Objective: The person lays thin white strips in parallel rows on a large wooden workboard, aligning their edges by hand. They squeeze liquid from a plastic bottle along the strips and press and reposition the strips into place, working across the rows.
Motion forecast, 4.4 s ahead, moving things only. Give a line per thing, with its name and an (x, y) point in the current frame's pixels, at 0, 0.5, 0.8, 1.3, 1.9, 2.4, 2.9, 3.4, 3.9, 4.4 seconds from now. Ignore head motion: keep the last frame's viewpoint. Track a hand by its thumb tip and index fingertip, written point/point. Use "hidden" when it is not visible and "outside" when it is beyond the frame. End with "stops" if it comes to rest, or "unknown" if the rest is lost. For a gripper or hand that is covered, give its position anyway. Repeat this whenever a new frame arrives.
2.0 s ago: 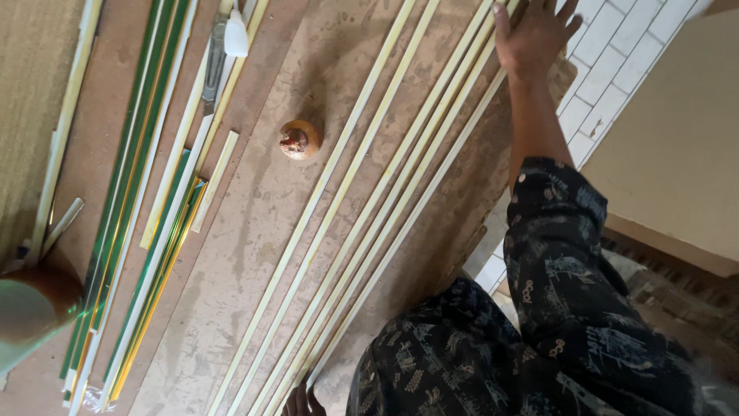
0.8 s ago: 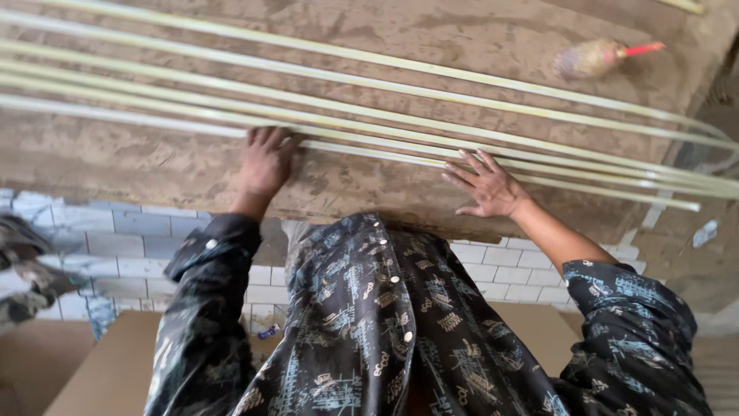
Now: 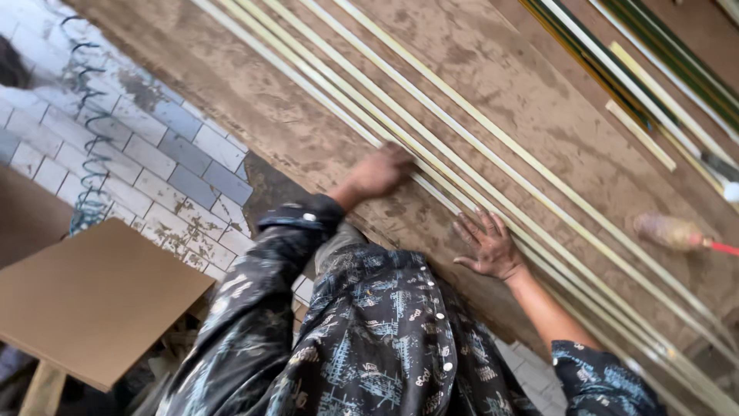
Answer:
long cream strip: (369, 136) (353, 120) (297, 66) (245, 40) (255, 52) (264, 62) (318, 88) (356, 129) (363, 123) (392, 113)
long cream strip: (378, 127) (350, 106) (267, 32) outside outside outside (310, 68) (367, 118) (381, 117) (408, 102)
long cream strip: (385, 119) (359, 96) (284, 24) hidden hidden (258, 19) (340, 69) (369, 110) (372, 104) (399, 96)
long cream strip: (394, 110) (394, 110) (394, 110) hidden hidden (361, 71) (376, 87) (376, 87) (366, 89) (394, 86)
long cream strip: (410, 91) (410, 91) (410, 91) (410, 91) (410, 91) (410, 91) (410, 91) (410, 91) (410, 84) (444, 68)
long cream strip: (426, 73) (426, 73) (426, 73) (426, 73) (426, 73) (426, 73) (426, 73) (426, 73) (426, 73) (457, 58)
left hand: (409, 179)/(422, 174) (274, 155)/(275, 133) (293, 161)/(302, 148) (302, 107)/(303, 56) (297, 102)/(299, 56) (294, 94)/(297, 50) (308, 165)/(315, 136) (354, 133)/(355, 83) (357, 94)/(347, 35) (374, 74)/(369, 16)
right hand: (455, 260)/(455, 222) (381, 194)/(380, 148) (274, 105)/(264, 50) outside outside (180, 32)/outside (338, 149)/(333, 110) (501, 257)/(543, 267) (532, 216)/(582, 234) (543, 205)/(591, 219)

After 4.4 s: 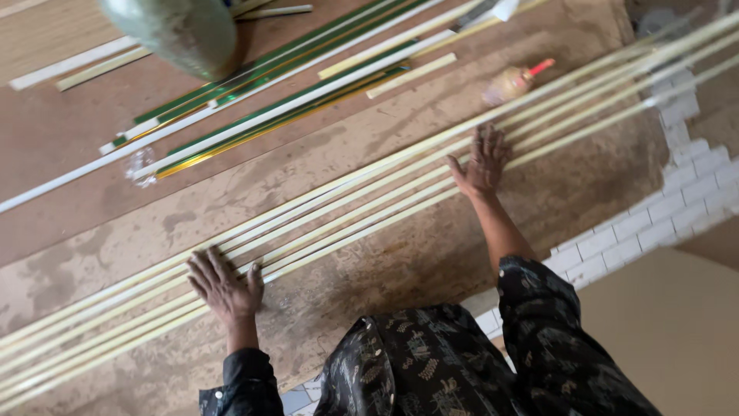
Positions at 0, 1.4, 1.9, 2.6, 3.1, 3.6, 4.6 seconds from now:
long cream strip: (294, 266) (305, 254) stops
long cream strip: (290, 258) (301, 247) stops
long cream strip: (285, 248) (295, 236) stops
long cream strip: (275, 223) (287, 214) stops
long cream strip: (270, 214) (283, 204) stops
short strip with white and green-gold faces: hidden hidden outside (396, 162) (399, 266) (382, 250) (380, 260)
short strip with white and green-gold faces: hidden hidden outside (424, 167) (411, 283) (360, 300) (360, 302)
short strip with white and green-gold faces: hidden hidden outside (420, 170) (411, 276) (366, 283) (371, 284)
short strip with white and green-gold faces: hidden hidden (410, 1) (421, 172) (413, 270) (370, 273) (380, 272)
short strip with white and green-gold faces: hidden hidden (414, 5) (418, 174) (414, 263) (378, 258) (393, 257)
left hand: (257, 263)/(209, 247) (198, 105)/(183, 79) (210, 106)/(208, 96) (234, 306)/(227, 292) (280, 340)/(266, 320) (303, 301)/(298, 290) (316, 312)/(314, 300)
right hand: (445, 155)/(479, 121) (465, 152)/(485, 134) (465, 151)/(484, 133) (476, 112)/(431, 83) (481, 227)/(466, 238) (440, 224)/(441, 216) (435, 251)/(435, 248)

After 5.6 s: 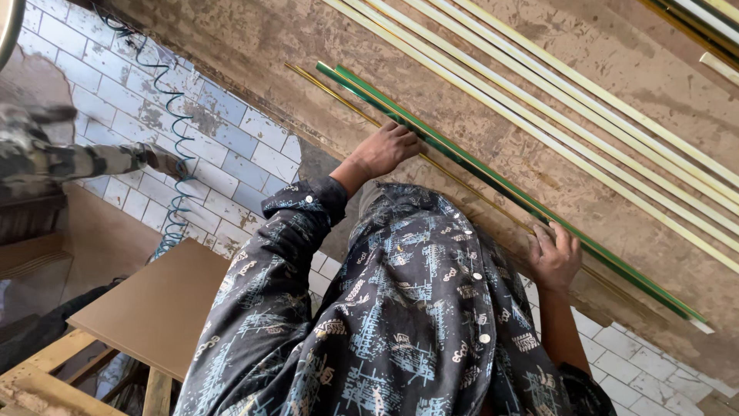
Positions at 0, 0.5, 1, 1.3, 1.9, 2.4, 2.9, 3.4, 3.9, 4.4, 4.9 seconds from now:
short strip with white and green-gold faces: (468, 187) (480, 184) (477, 181) (486, 187) (487, 206) (492, 215) stops
short strip with white and green-gold faces: (491, 179) (491, 179) (491, 179) (491, 179) (496, 192) stops
short strip with white and green-gold faces: (497, 180) (497, 180) (497, 180) (497, 180) (497, 180) (513, 186) (523, 187) (521, 190) (516, 196) (515, 197) (508, 185)
short strip with white and green-gold faces: (505, 183) (505, 183) (505, 183) (505, 183) (505, 183) (522, 193) (531, 192) (529, 197) (527, 195) (530, 194) (521, 182)
short strip with white and green-gold faces: (514, 188) (514, 188) (514, 188) (514, 188) (514, 188) (532, 195) (537, 194) (531, 159) stops
left hand: (409, 153)/(423, 146) (305, 83)/(307, 60) (290, 69)/(293, 55) (287, 65)/(292, 58) (299, 109)/(300, 106) (339, 86)/(346, 76) (334, 69)/(337, 68) (388, 123)/(389, 112) (346, 105)/(359, 98) (360, 100)/(362, 92) (371, 82)/(382, 74)
right hand: (532, 235)/(537, 227) (547, 234)/(554, 225) (545, 241)/(550, 231) (545, 239)/(552, 230) (538, 249)/(547, 253) (570, 218)/(578, 214) (555, 216)/(564, 210) (555, 216)/(565, 211) (530, 220)/(538, 219) (529, 222)/(531, 215) (536, 193)/(544, 197)

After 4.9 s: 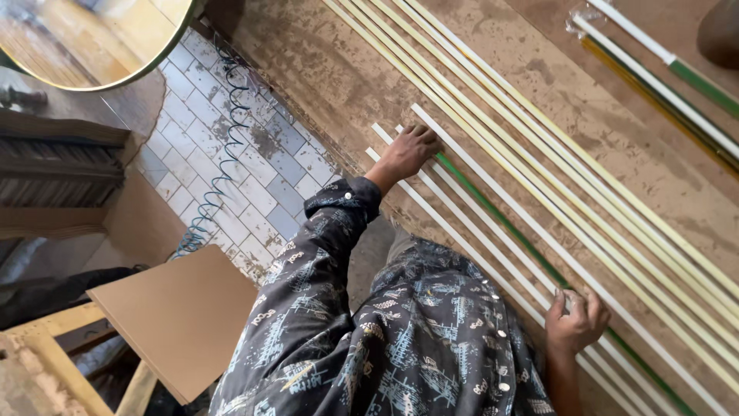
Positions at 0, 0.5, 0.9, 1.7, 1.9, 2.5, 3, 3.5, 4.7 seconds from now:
plastic glue bottle with red nozzle: hidden hidden hidden outside outside outside outside (576, 255) (385, 191)
short strip with white and green-gold faces: (551, 270) (548, 258) (537, 238) (561, 274) (541, 261) stops
left hand: (432, 150)/(442, 147) (436, 137)/(440, 131) (421, 139)/(432, 127) (404, 152)/(382, 117) (398, 148)/(385, 117) (392, 162)/(379, 129) (371, 180)/(350, 153) (376, 173)/(370, 150) (370, 161)/(376, 154)
right hand: (562, 286)/(569, 292) (580, 291)/(586, 299) (592, 292)/(595, 293) (597, 302)/(623, 295) (584, 307)/(617, 291) outside outside (603, 266)/(557, 231) (378, 197)/(414, 189)

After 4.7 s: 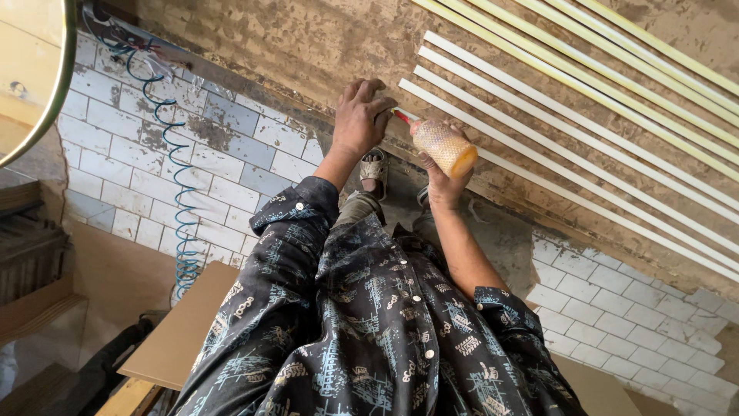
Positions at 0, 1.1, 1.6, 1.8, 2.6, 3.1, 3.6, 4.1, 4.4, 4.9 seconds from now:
plastic glue bottle with red nozzle: (445, 147) (621, 271) (727, 318) outside (600, 247) (462, 127) (466, 134) (580, 221) (654, 272) outside
short strip with white and green-gold faces: (566, 194) (553, 197) (550, 201) (548, 203) (541, 206) stops
short strip with white and green-gold faces: (574, 176) (574, 176) (574, 176) (574, 176) (574, 176) (545, 174) (545, 178) (573, 193) (558, 191) (549, 191)
left hand: (389, 114)/(394, 104) (370, 115)/(378, 105) (353, 111)/(357, 104) (344, 111)/(351, 103) (353, 101)/(354, 90) (387, 90)/(394, 75) (389, 91)/(395, 80) (381, 86)/(390, 79) (363, 88)/(372, 80) (332, 84)/(347, 72)
right hand: (421, 154)/(453, 128) (601, 249)/(620, 258) (710, 295)/(718, 307) (733, 307)/(736, 319) (583, 246)/(586, 240) (441, 140)/(459, 128) (442, 142)/(471, 133) (549, 214)/(572, 218) (627, 260)/(648, 274) outside

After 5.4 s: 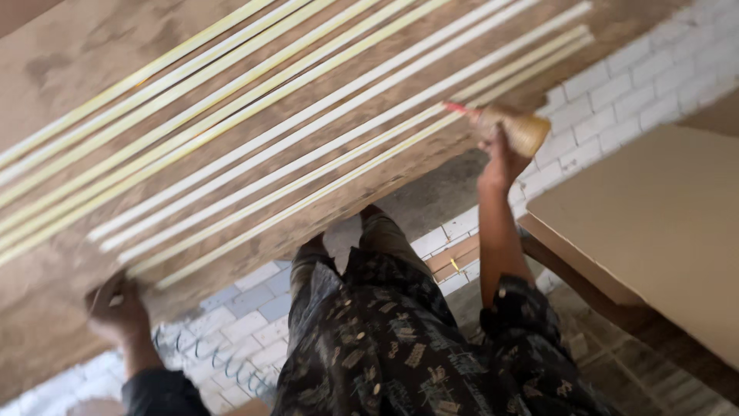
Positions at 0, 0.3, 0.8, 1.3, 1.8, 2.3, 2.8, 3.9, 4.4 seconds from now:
plastic glue bottle with red nozzle: (512, 129) (320, 193) (202, 227) (267, 222) (469, 136) (621, 61) (484, 120) (188, 220) (313, 173)
short strip with white and green-gold faces: (358, 132) (358, 132) (341, 127) (358, 123) (357, 128) (347, 141) (357, 137) (378, 114) (378, 114)
left hand: (128, 283)/(122, 273) (139, 273)/(132, 265) (139, 254)/(132, 244) (138, 255)/(129, 247) (126, 266)/(119, 260) (113, 271)/(107, 263) (125, 270)/(113, 261) (123, 246)/(114, 237) (119, 251)/(110, 241)
right hand: (499, 125)/(522, 116) (307, 204)/(324, 173) (189, 248)/(205, 210) (248, 234)/(265, 207) (451, 134)/(479, 122) (612, 42)/(630, 43) (467, 120)/(492, 107) (173, 241)/(187, 205) (295, 184)/(318, 160)

